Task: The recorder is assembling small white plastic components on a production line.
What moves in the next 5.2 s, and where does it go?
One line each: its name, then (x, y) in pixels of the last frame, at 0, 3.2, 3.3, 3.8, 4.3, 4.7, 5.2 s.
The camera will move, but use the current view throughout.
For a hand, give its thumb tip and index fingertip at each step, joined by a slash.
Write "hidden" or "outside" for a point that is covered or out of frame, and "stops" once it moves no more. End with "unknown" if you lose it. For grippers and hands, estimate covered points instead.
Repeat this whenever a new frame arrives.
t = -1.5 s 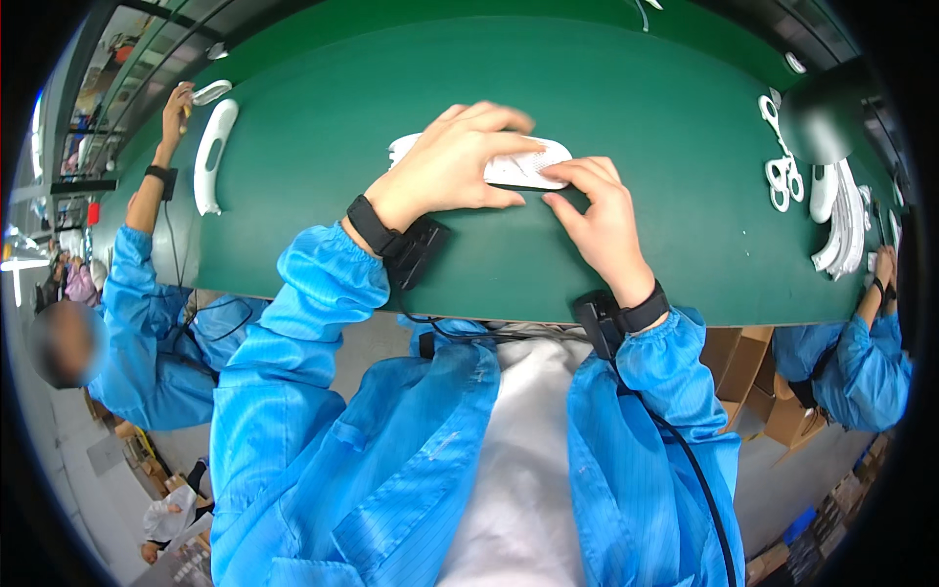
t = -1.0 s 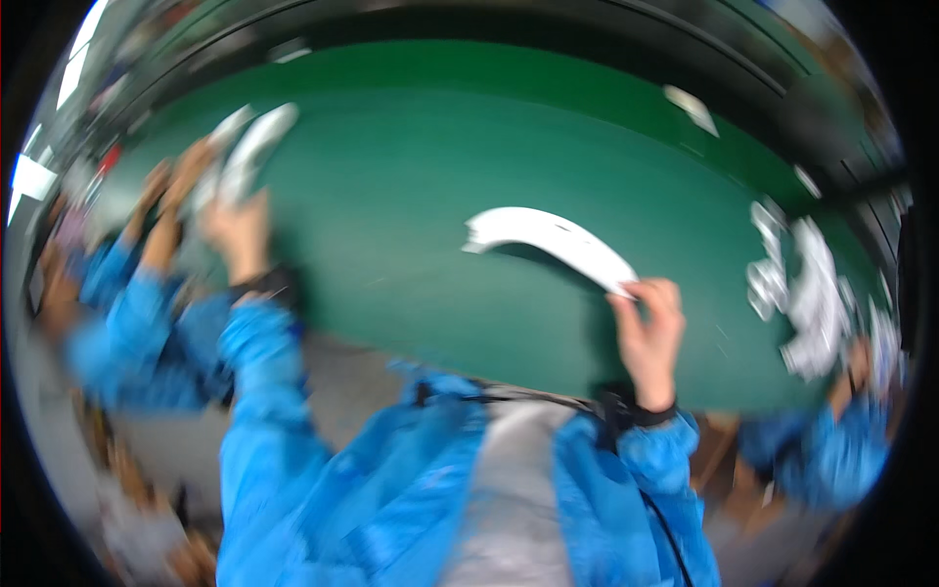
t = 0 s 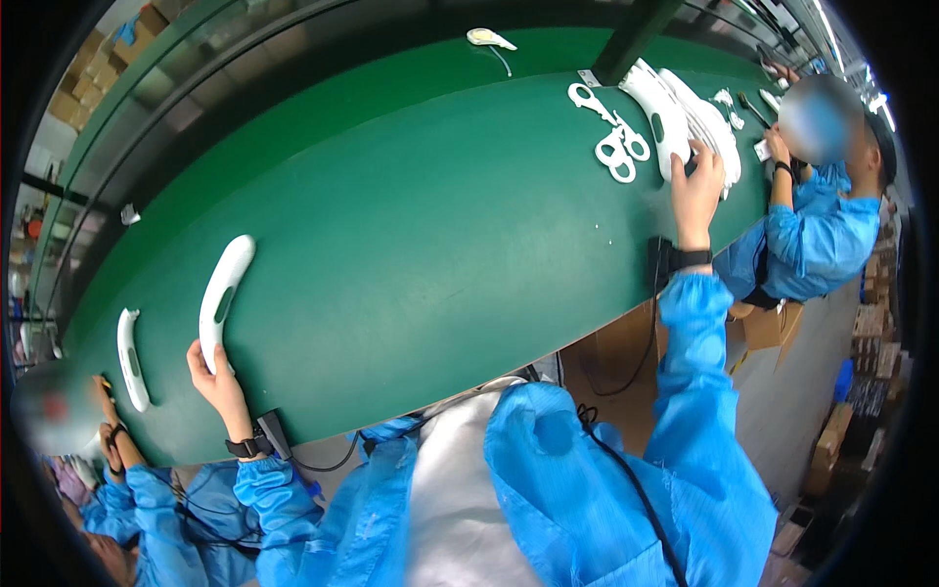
curved white plastic shell: (222, 301) (302, 290) (302, 290) (302, 290) (246, 277) (349, 252) (349, 259)
white plastic ring lever: hidden (603, 180) (636, 182) (623, 211) (626, 204) (605, 201) (373, 240)
right hand: (679, 154)/(689, 149) (618, 178)/(624, 174) (647, 179)/(646, 174) (628, 222)/(637, 197) (632, 217)/(637, 212) (622, 212)/(620, 200) (418, 245)/(414, 237)

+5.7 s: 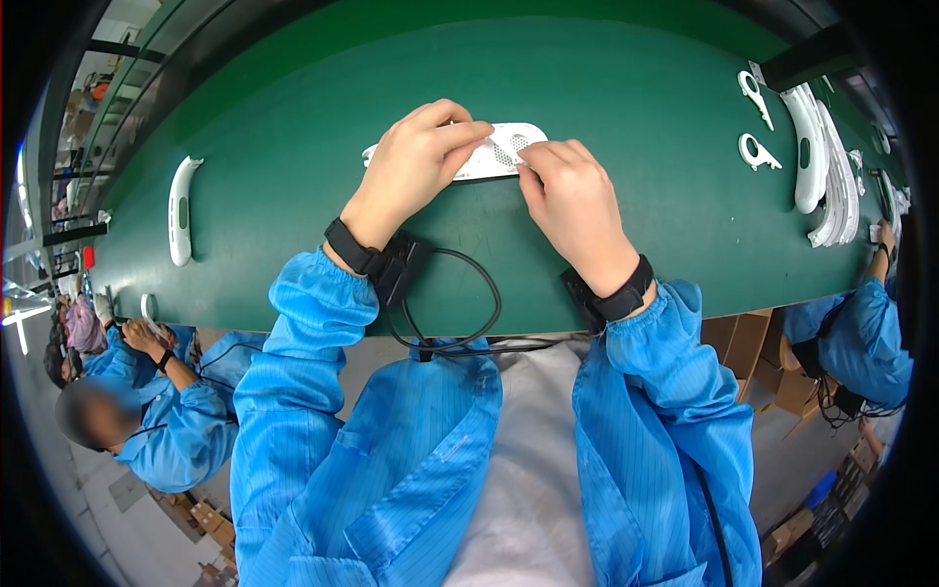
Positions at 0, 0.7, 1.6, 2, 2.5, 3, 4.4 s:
curved white plastic shell: (467, 153) (463, 151) (688, 75) (790, 136) (797, 141) stops
curved white plastic shell: (180, 210) (180, 210) (172, 216) (211, 172) (398, 181) (444, 176) (443, 164)
white plastic ring lever: (756, 151) (756, 151) (756, 151) (756, 151) (738, 148) (710, 161) (486, 157)
left hand: (473, 143)/(485, 129) (472, 171)/(487, 141) (178, 237)/(156, 239) (191, 213)/(189, 210) (378, 115)/(387, 68) (405, 189)/(405, 147) (468, 149)/(477, 138)
right hand: (528, 171)/(525, 159) (531, 180)/(518, 159) (732, 165)/(728, 159) (794, 177)/(798, 178) (711, 156)/(728, 133) (724, 149)/(713, 131) (510, 177)/(511, 150)

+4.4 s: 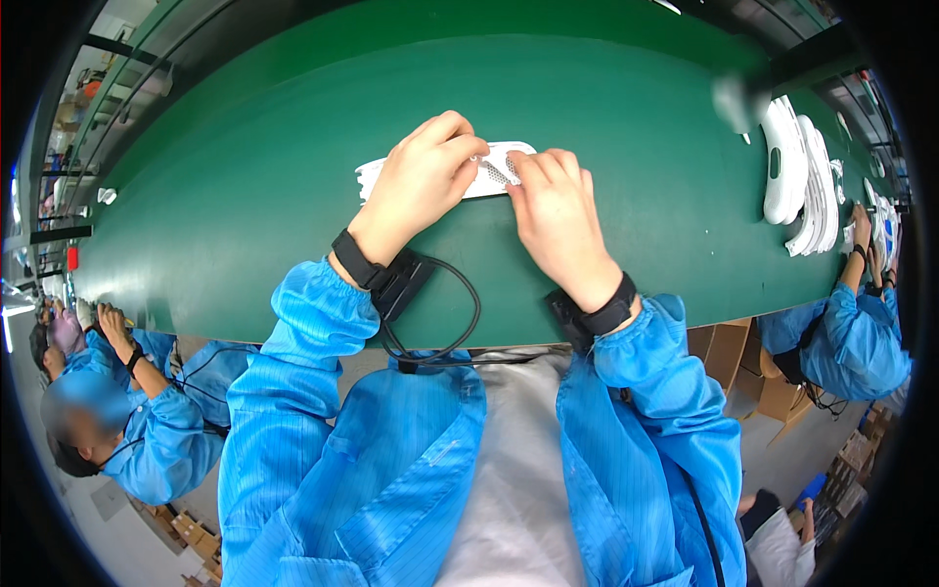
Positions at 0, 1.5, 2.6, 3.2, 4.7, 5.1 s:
curved white plastic shell: (455, 172) (451, 180) (796, 171) stops
white plastic ring lever: (740, 113) (740, 113) (740, 113) (695, 180) hidden hidden
left hand: (472, 158)/(482, 148) (349, 125)/(382, 112) (299, 146)/(311, 147) (432, 192)/(439, 165) (747, 340)/(776, 312) (745, 336)/(771, 298)
right hand: (512, 189)/(514, 162) (543, 205)/(521, 184) (747, 179)/(761, 164) (668, 212)/(702, 174) (563, 276)/(559, 281) (578, 297)/(584, 301)

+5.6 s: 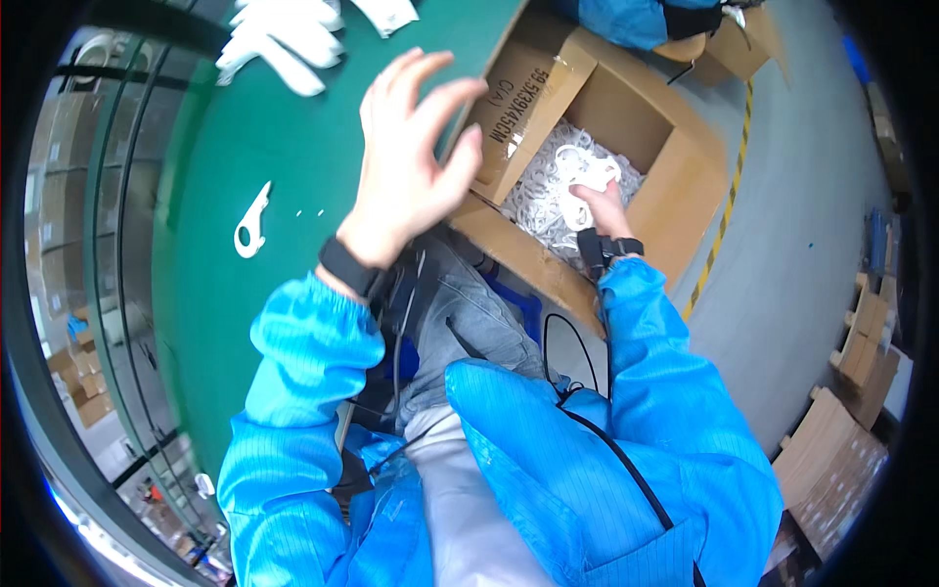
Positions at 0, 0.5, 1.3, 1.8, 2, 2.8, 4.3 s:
white plastic ring lever: (252, 225) (252, 225) (258, 239) (235, 335) (243, 372) (246, 389) (246, 389)
bunch of white plastic ring levers: (587, 188) (666, 149) (267, 163) (260, 200) (271, 190) (240, 220) (240, 220)
white plastic part with disc and wire: hidden hidden (128, 396) (128, 396) (128, 396) (128, 396) (188, 367)
left hand: (460, 139)/(468, 92) (250, 347)/(234, 332) (275, 255)/(244, 226) (222, 326)/(227, 322) (228, 361)/(235, 358) (222, 379)/(224, 368) (209, 370)/(185, 352)
right hand: (569, 189)/(585, 167) (678, 123)/(671, 79) (262, 145)/(247, 110) (273, 166)/(241, 153) (292, 149)/(260, 136) (341, 259)/(326, 237) (350, 247)/(357, 241)

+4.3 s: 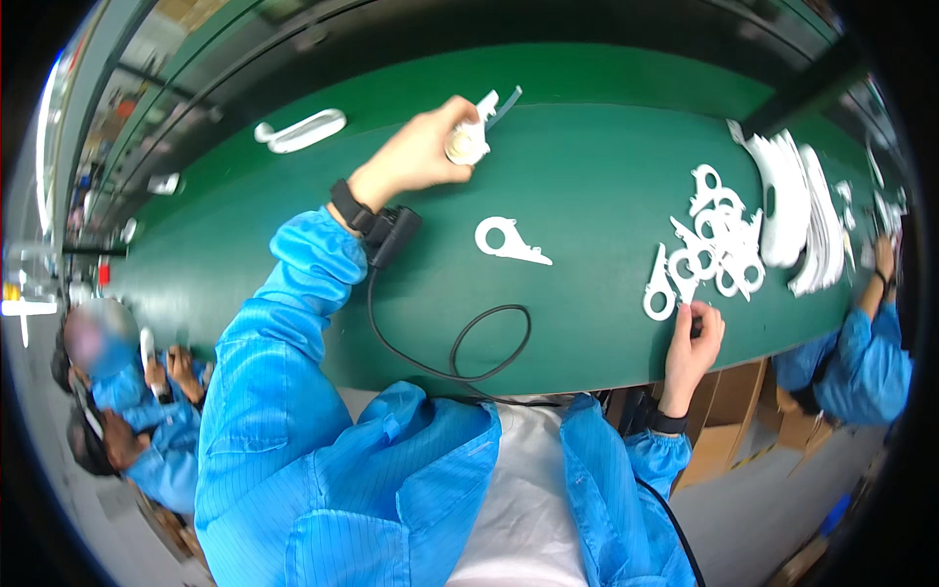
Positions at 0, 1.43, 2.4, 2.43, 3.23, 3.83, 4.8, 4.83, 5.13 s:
curved white plastic shell: (304, 132) (304, 132) (474, 296) (472, 297) (455, 300) (464, 298) stops
white plastic ring lever: hidden (674, 283) (676, 266) (650, 267) (509, 286) stops
white plastic part with disc and wire: (471, 135) (520, 44) hidden hidden hidden hidden hidden hidden hidden
left hand: (468, 163)/(474, 121) (351, 105)/(343, 71) (449, 272)/(447, 256) (469, 286)/(468, 267) (486, 287)/(497, 273) (491, 284)/(498, 272) (486, 313)/(498, 276) stops
right hand: (685, 308)/(689, 311) (679, 315)/(686, 306) (685, 301)/(686, 296) (668, 307)/(668, 302) (527, 303)/(524, 289) (527, 308)/(521, 279) (540, 310)/(532, 284) (546, 310)/(536, 284) (540, 319)/(523, 298)

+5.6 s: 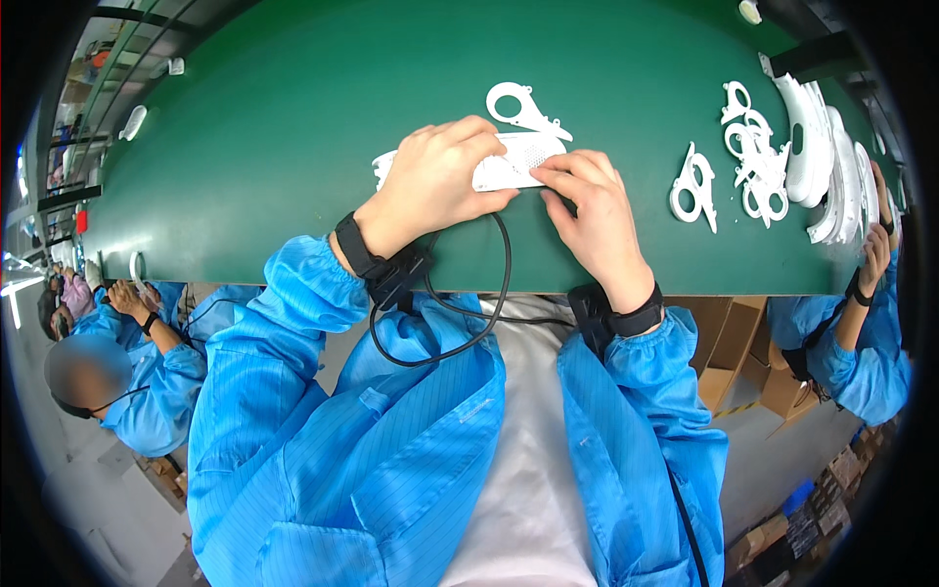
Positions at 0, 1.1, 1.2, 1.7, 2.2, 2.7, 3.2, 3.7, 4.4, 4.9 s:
curved white plastic shell: (481, 163) (809, 142) (809, 141) (826, 152) (828, 159) (835, 164) stops
white plastic ring lever: (524, 110) (524, 110) (524, 110) (524, 110) (524, 110) (524, 110) (504, 98) (511, 94) (503, 90) (503, 90)
white plastic ring lever: hidden hidden hidden hidden hidden hidden (758, 206) (751, 203) (757, 187) hidden
left hand: (499, 188)/(497, 152) (373, 102)/(376, 95) (374, 102)/(376, 94) (370, 101)/(372, 99) (369, 107)/(370, 103) (424, 109)/(421, 71) (503, 106)/(505, 86) (510, 103)/(511, 82) (661, 128)/(662, 115) unknown
right hand: (550, 194)/(539, 175) (806, 190)/(809, 191) (800, 181)/(812, 191) (806, 181)/(815, 202) (814, 184)/(824, 203) (825, 199)/(834, 207) (766, 217)/(774, 214) (757, 212)/(758, 215) (757, 192)/(753, 205) (684, 236)/(697, 225)

